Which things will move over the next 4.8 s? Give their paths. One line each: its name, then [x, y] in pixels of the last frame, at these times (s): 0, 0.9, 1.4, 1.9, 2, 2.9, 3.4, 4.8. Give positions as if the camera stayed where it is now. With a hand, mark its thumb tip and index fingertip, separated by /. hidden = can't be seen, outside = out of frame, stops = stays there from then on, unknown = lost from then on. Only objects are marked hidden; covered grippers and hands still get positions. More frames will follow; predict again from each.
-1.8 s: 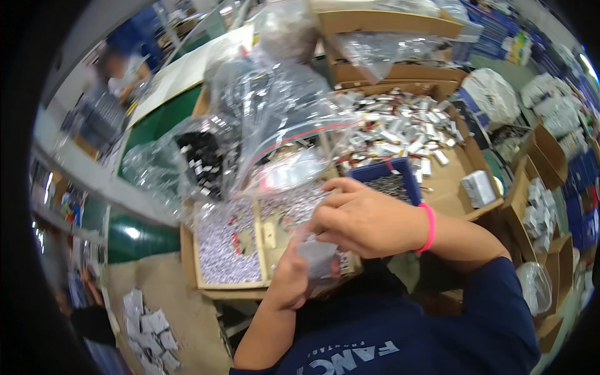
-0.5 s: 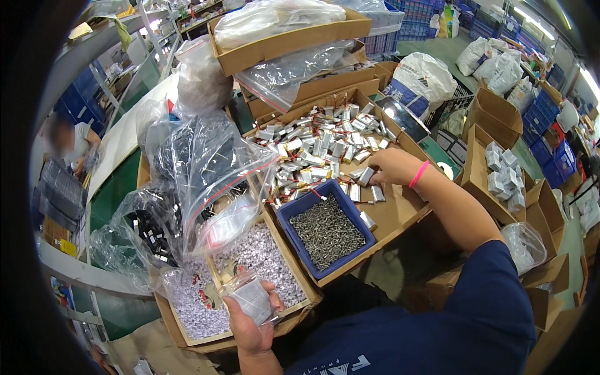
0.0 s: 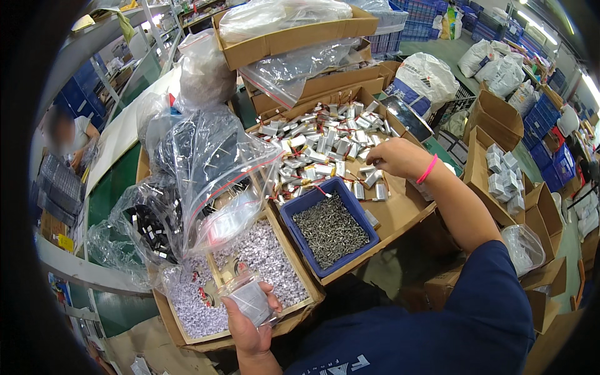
small clear zip bag: [248, 297] [251, 299] [253, 297] [252, 303] [252, 303] [257, 299] [267, 300] [251, 322]
folded white paper leaflet: [251, 303] [254, 304] [256, 302] [255, 307] [255, 307] [260, 304] [270, 305] [255, 326]
silver battery with red wire: [373, 177] [372, 184] [371, 188] [369, 188] [371, 186] [359, 186] [350, 186] [230, 318]
left hand: [216, 295]/[246, 275] [219, 296]/[249, 278] [220, 293]/[253, 278] [217, 300]/[257, 288] [217, 300]/[257, 287] [225, 295]/[255, 277] [233, 299]/[271, 274] [212, 325]/[253, 291]
right hand: [377, 163]/[368, 158] [365, 183]/[362, 174] [370, 198]/[367, 182] [369, 203]/[367, 191] [369, 200]/[366, 191] [370, 206]/[366, 195] [346, 200]/[340, 189] [235, 317]/[228, 304]

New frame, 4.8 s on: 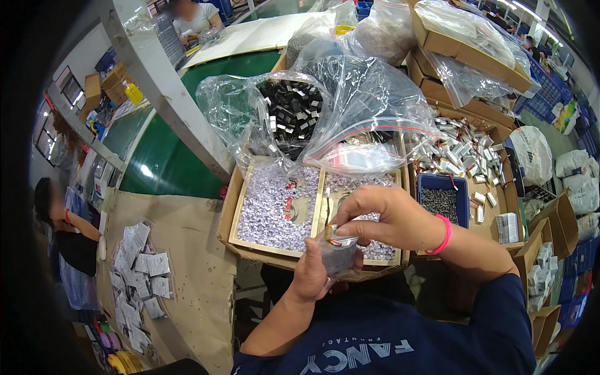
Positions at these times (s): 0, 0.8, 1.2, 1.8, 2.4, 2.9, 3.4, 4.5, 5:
small clear zip bag: [337, 253] [347, 249] [344, 247] [342, 248] [340, 245] [343, 249] [346, 246] [319, 233] [349, 247]
folded white paper leaflet: [338, 259] [348, 253] [346, 253] [344, 254] [340, 250] [345, 251] [349, 251] [322, 242] [349, 250]
black USB charger: hidden hidden hidden hidden hidden hidden hidden [295, 160] [354, 230]
left hand: [300, 235]/[352, 227] [357, 245]/[360, 226] [363, 245]/[358, 225] [360, 252]/[359, 224] [361, 249]/[360, 227] [363, 255]/[365, 224] [366, 259]/[371, 232] [328, 244]/[331, 223] [360, 254]/[360, 234]
right hand: [345, 238]/[342, 223] [359, 231]/[347, 219] [353, 239]/[342, 225] [368, 244]/[354, 227] [361, 245]/[352, 235] [370, 254]/[357, 248] [367, 240]/[355, 227] [305, 171]/[292, 157] [360, 230]/[355, 221]

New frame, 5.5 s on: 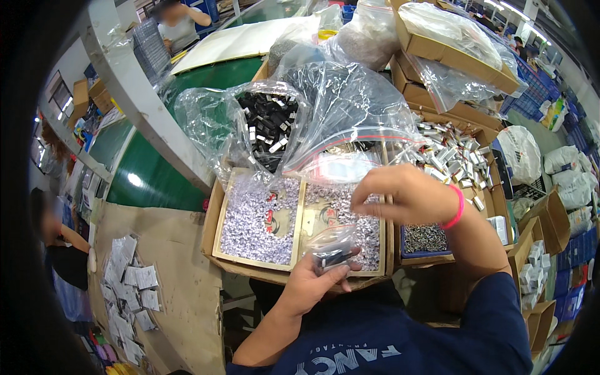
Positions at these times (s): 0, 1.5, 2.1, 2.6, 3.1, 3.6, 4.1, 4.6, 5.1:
small clear zip bag: [333, 249] [333, 252] [345, 268] [356, 274] [354, 273] [356, 270] [353, 266] [260, 250] [226, 260]
folded white paper leaflet: [334, 255] [336, 264] [346, 279] [353, 286] [352, 286] [354, 285] [352, 279] [267, 256] [236, 265]
black USB charger: [335, 258] [335, 257] [345, 272] [354, 279] [356, 273] [358, 272] [357, 267] [264, 253] [233, 261]
small black screwdriver: hidden [381, 205] [354, 226] [364, 251] [350, 246] [350, 240] [347, 255] [246, 258] [217, 266]
left hand: [346, 266]/[346, 243] [343, 261]/[348, 245] [342, 285]/[357, 253] [348, 293]/[363, 262] [338, 269]/[364, 252] [359, 283]/[363, 254] [359, 282]/[361, 249] [276, 263]/[273, 234] [241, 265]/[233, 241]
right hand: [366, 215]/[359, 206] [398, 258]/[386, 225] [371, 227]/[371, 217] [378, 250]/[376, 239] [359, 223]/[359, 204] [361, 220]/[359, 203] [354, 229]/[353, 214] [323, 222]/[318, 216] [294, 207]/[297, 204]

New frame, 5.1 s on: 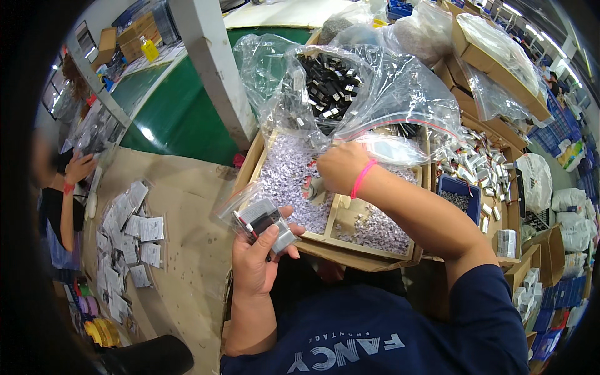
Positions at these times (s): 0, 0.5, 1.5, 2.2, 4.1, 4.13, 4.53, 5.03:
small clear zip bag: [257, 219] [274, 218] [361, 235] [369, 231] [376, 240] [376, 240] [386, 239] [345, 233]
folded white paper leaflet: [267, 226] [283, 224] hidden [371, 239] hidden hidden hidden hidden
black USB charger: [265, 221] [282, 220] hidden [372, 234] hidden hidden hidden hidden
small black screwdriver: [246, 224] [261, 221] hidden hidden hidden hidden hidden hidden
left hand: [274, 227]/[268, 200] [292, 225]/[293, 204] [368, 239]/[368, 219] [377, 241]/[382, 222] [386, 237]/[387, 229] [386, 237]/[387, 229] [376, 239]/[378, 230] [321, 224]/[322, 214]
right hand: [331, 179]/[334, 176] [368, 202]/[368, 193] [389, 231]/[384, 220] [450, 230]/[451, 225] [395, 237]/[396, 226] [396, 237]/[396, 226] [402, 237]/[406, 232] [398, 229]/[396, 224]

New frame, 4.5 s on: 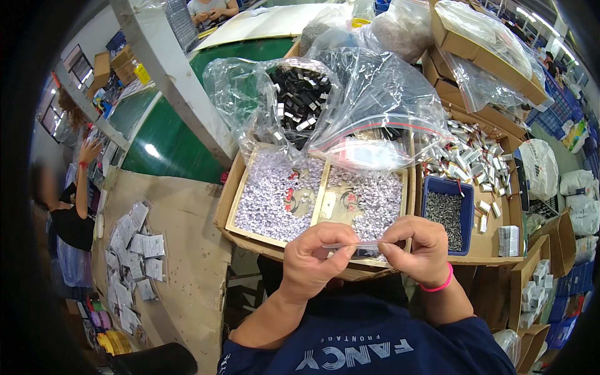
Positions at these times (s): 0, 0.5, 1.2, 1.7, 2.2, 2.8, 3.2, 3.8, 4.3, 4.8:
small clear zip bag: [361, 250] [318, 245] hidden hidden hidden hidden hidden hidden hidden hidden
small clear zip bag: hidden hidden hidden [346, 153] [351, 155] [341, 243] [346, 237] [349, 224] [362, 235] [366, 246]
left hand: [351, 250]/[351, 241] [295, 238]/[296, 228] [220, 230]/[221, 223] [340, 244]/[344, 236] [334, 239]/[337, 228] [337, 244]/[339, 239] [341, 245]/[336, 234] [347, 237]/[345, 238] [353, 239]/[348, 239] [354, 254]/[343, 255]
right hand: [378, 248]/[381, 243] [377, 238]/[374, 233] [394, 231]/[391, 223] [364, 164]/[363, 161] [360, 167]/[361, 164] [359, 244]/[355, 235] [360, 243]/[364, 236] [357, 241]/[360, 234] [375, 235]/[382, 232] [390, 269]/[398, 262]

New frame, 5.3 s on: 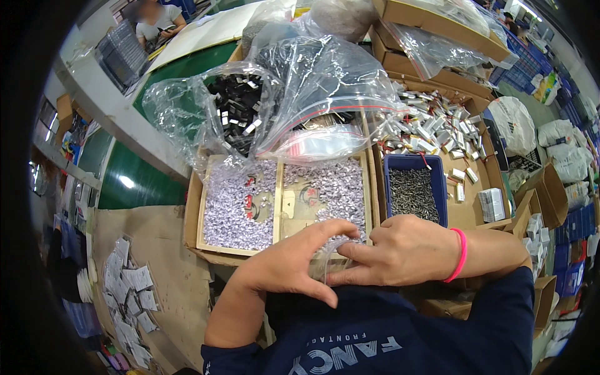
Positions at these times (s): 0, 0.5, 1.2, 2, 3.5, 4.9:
small clear zip bag: [335, 260] [329, 248] [318, 254] [309, 269] [321, 241] [310, 251]
folded white paper leaflet: hidden hidden [507, 209] [318, 254] [320, 248] [311, 258]
left hand: [342, 298]/[353, 233] [326, 281]/[344, 227] [305, 282]/[329, 224] [305, 302]/[339, 225] [298, 234]/[322, 207] [290, 246]/[317, 218]
right hand: [366, 271]/[349, 267] [469, 203]/[462, 194] [510, 203]/[512, 198] [345, 232]/[342, 223] [454, 180]/[453, 172] [452, 178]/[451, 173]

